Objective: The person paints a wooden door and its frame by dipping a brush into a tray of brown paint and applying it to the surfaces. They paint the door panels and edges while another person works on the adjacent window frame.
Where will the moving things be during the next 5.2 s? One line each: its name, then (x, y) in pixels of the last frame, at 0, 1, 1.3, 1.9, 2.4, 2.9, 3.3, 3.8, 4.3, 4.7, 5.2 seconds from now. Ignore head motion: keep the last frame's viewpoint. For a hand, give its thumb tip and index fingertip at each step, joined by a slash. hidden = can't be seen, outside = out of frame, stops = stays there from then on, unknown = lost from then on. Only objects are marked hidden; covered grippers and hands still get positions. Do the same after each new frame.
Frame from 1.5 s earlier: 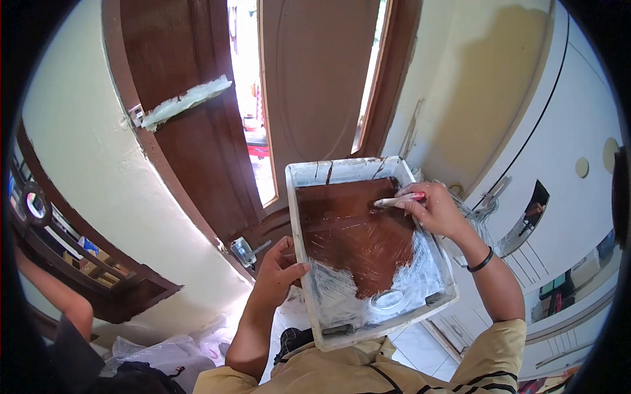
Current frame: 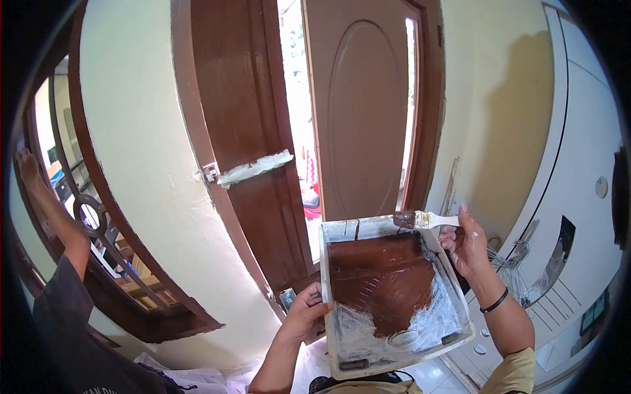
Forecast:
paintbrush with white and red handle: (430, 220) (419, 72) outside outside outside outside outside outside outside outside outside
right hand: (466, 205)/(450, 219) (459, 81)/(443, 83) outside outside outside outside outside outside outside outside outside

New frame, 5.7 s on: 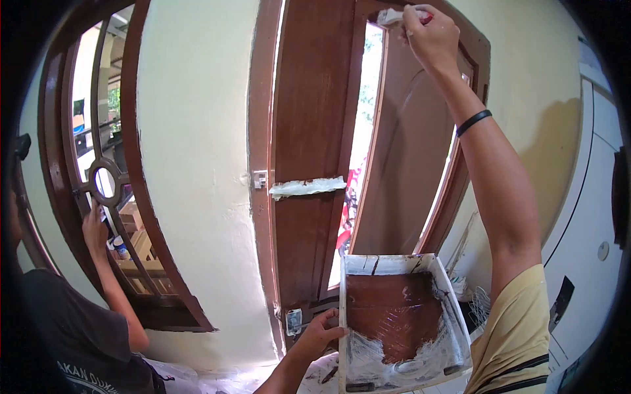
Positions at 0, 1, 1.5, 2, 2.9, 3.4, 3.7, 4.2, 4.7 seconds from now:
white plastic paint tray: (400, 321) (402, 322) (403, 321) (404, 321) (415, 307) stops
paintbrush with white and red handle: (396, 17) (394, 23) (394, 3) (430, 22) (402, 21) (413, 19) (401, 16) (417, 18) (399, 7)
left hand: (346, 330)/(347, 316) (348, 330)/(348, 317) (350, 329)/(350, 316) (349, 328)/(349, 315) (363, 321)/(360, 309) (366, 321)/(362, 309) (367, 322)/(363, 309) (363, 324)/(359, 312) (367, 326)/(362, 315)
right hand: (405, 6)/(405, 14) (402, 12)/(401, 20) outside/(406, 1) (434, 20)/(437, 24) (404, 1)/(407, 12) (430, 6)/(429, 15) (400, 1)/(407, 10) (432, 5)/(431, 15) outside/(410, 3)

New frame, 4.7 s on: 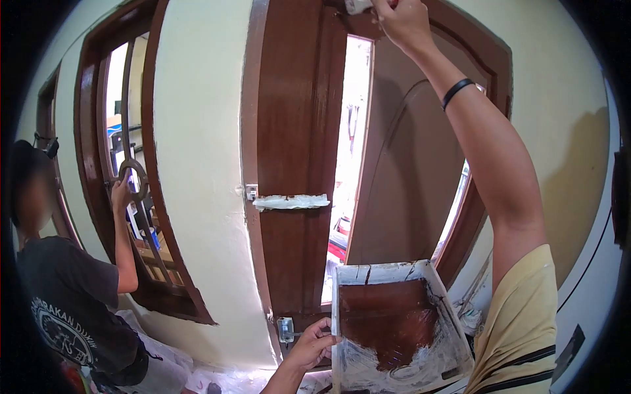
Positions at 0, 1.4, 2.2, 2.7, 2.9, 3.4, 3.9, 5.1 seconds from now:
white plastic paint tray: (396, 327) (402, 330) (412, 336) (387, 331) (384, 334) (392, 367) (391, 369) (374, 378)
paintbrush with white and red handle: (361, 5) (461, 20) (505, 142) (488, 370) (496, 372) (464, 334) (400, 347) (404, 345)
left hand: (339, 338)/(337, 326) (342, 343)/(340, 332) (360, 361)/(354, 348) outside/(329, 380) outside/(332, 383) outside/(334, 388) outside/(347, 391) outside/(331, 393)
right hand: outside (464, 15)/(467, 17) (514, 156)/(517, 137) (510, 379)/(495, 364) (515, 384)/(498, 370) (472, 342)/(470, 332) (410, 351)/(405, 346) (420, 342)/(414, 341)

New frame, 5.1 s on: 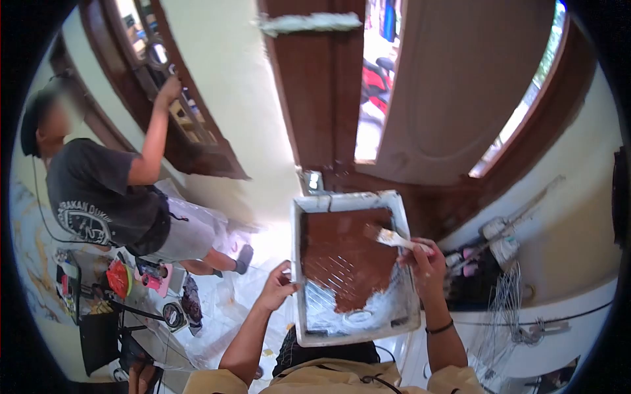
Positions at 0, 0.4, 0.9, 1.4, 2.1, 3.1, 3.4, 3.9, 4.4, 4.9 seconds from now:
paintbrush with white and red handle: (397, 240) (406, 252) (410, 259) (417, 235) (428, 189) (425, 189) (414, 185) (419, 188) (425, 194) (420, 194)
right hand: (418, 246)/(412, 241) (421, 265)/(421, 257) (425, 269)/(424, 259) (434, 248)/(431, 241) (441, 194)/(434, 196) (437, 195)/(432, 197) (427, 190)/(421, 193) (429, 193)/(426, 194) (435, 199)/(430, 201) (433, 200)/(428, 201)

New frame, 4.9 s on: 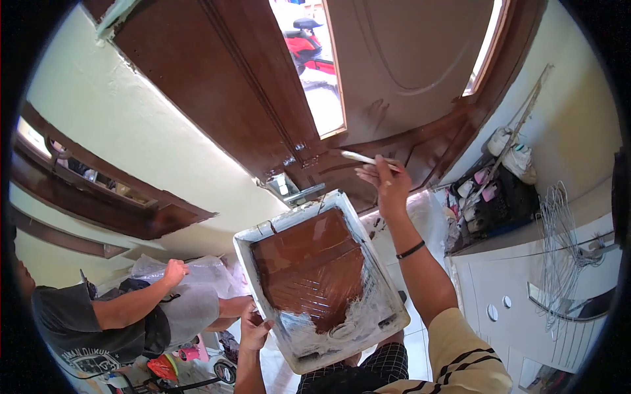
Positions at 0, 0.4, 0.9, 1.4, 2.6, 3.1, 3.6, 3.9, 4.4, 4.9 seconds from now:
white plastic paint tray: (318, 280) (318, 280) (320, 281) (319, 281) (320, 283) (319, 283) (319, 284) (318, 286) (310, 294) (306, 300)
paintbrush with white and red handle: (363, 159) (371, 157) (360, 149) (377, 147) (386, 151) (379, 154) (367, 140) (379, 141) (322, 267) (314, 279)
left hand: (275, 323)/(265, 303) (274, 322)/(265, 303) (273, 323)/(266, 304) (272, 325)/(265, 304) (271, 324)/(266, 306) (272, 324)/(263, 305) (272, 325)/(263, 306) (270, 324)/(261, 305) (266, 326)/(257, 312) (264, 330)/(256, 315)
right hand: (382, 158)/(379, 161) (389, 156)/(387, 159) (376, 146)/(375, 151) (396, 148)/(391, 153) (405, 153)/(401, 158) (394, 151)/(393, 155) (374, 143)/(377, 146) (396, 145)/(394, 142) (337, 279)/(329, 272) (328, 287)/(326, 277)

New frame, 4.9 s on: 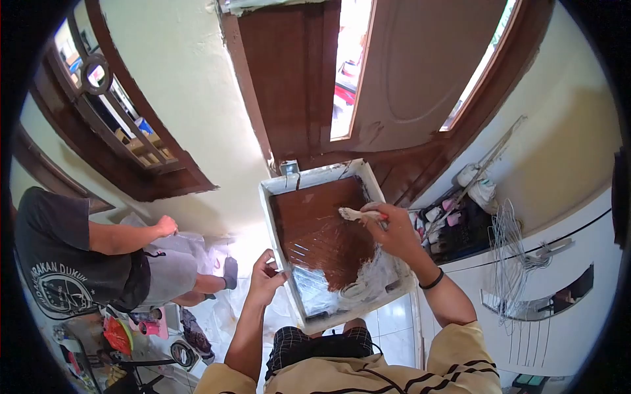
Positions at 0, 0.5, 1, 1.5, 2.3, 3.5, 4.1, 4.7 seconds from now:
white plastic paint tray: (333, 244) (333, 249) (336, 247) (341, 242) (340, 239) (342, 239) (344, 240) (347, 239)
paintbrush with white and red handle: (357, 215) (315, 239) (374, 201) (403, 132) (410, 105) (411, 108) (402, 110) (413, 89)
right hand: (367, 221)/(366, 214) (324, 245)/(325, 237) (398, 203)/(391, 200) (414, 127)/(411, 133) (420, 103)/(415, 109) (419, 105)/(416, 113) (412, 102)/(412, 111) (422, 81)/(421, 91)

